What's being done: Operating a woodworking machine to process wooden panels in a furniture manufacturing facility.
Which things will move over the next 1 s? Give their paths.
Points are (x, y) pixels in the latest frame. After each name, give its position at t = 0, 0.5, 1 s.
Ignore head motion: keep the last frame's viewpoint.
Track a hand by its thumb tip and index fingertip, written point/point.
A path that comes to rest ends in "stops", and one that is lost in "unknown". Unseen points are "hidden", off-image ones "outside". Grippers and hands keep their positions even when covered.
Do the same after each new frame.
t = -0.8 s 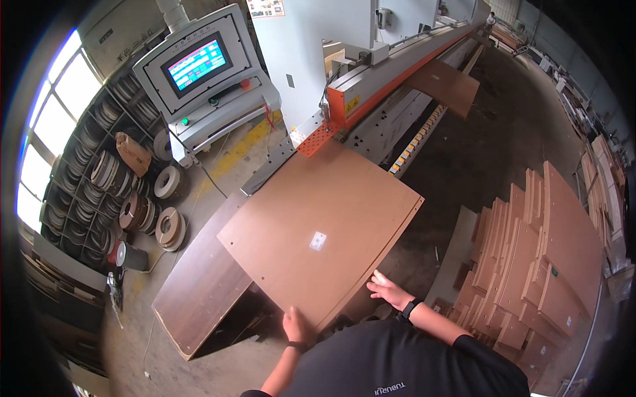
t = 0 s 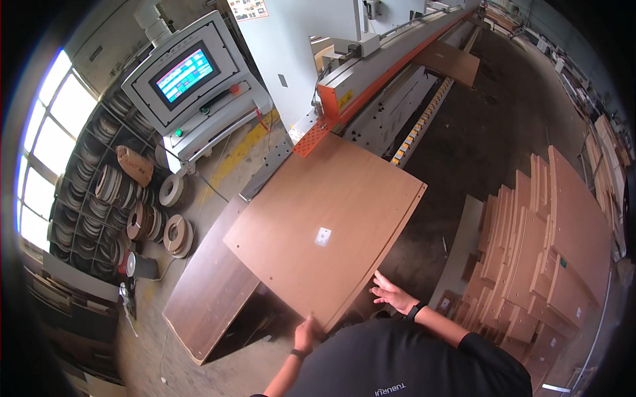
large brown wooden panel with white label and edge groove: (325, 228) (343, 206) (388, 186)
left hand: (311, 314)/(316, 325) (333, 288)/(338, 299) (348, 275)/(355, 278)
right hand: (375, 285)/(378, 270) (391, 252)/(394, 239) (432, 277)/(426, 278)

